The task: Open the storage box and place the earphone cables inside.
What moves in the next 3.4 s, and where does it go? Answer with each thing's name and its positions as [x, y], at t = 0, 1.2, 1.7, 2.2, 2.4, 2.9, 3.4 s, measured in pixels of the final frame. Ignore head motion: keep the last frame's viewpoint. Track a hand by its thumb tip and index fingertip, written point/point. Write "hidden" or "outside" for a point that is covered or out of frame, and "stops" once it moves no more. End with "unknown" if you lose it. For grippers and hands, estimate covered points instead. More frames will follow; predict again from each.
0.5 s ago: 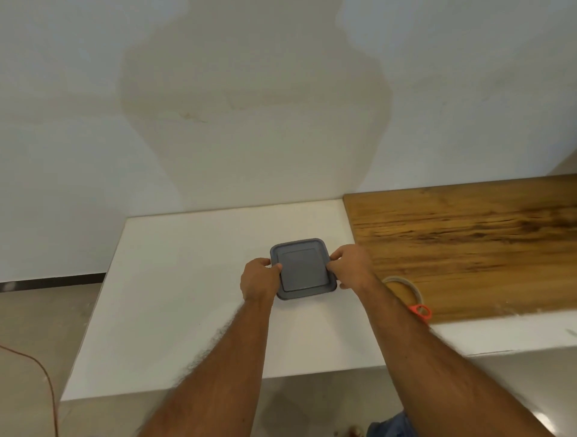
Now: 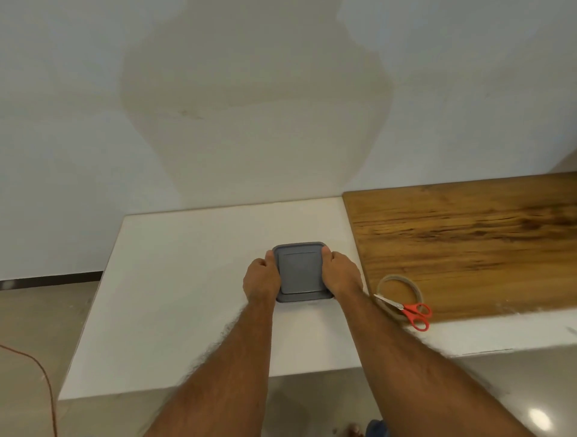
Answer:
gray square storage box: [302, 272] [302, 278] [301, 277] [302, 280] [302, 283] [304, 285] [344, 239]
left hand: [266, 250]/[273, 269] [276, 241]/[279, 263] [276, 241]/[279, 263] [279, 276]/[273, 291] [281, 285]/[278, 297] [282, 296]/[276, 297] [321, 256]/[312, 252]
right hand: [328, 244]/[327, 261] [318, 239]/[321, 260] [318, 239]/[320, 259] [317, 299]/[324, 297] [318, 304]/[324, 301] [329, 302]/[331, 301] [375, 256]/[372, 256]

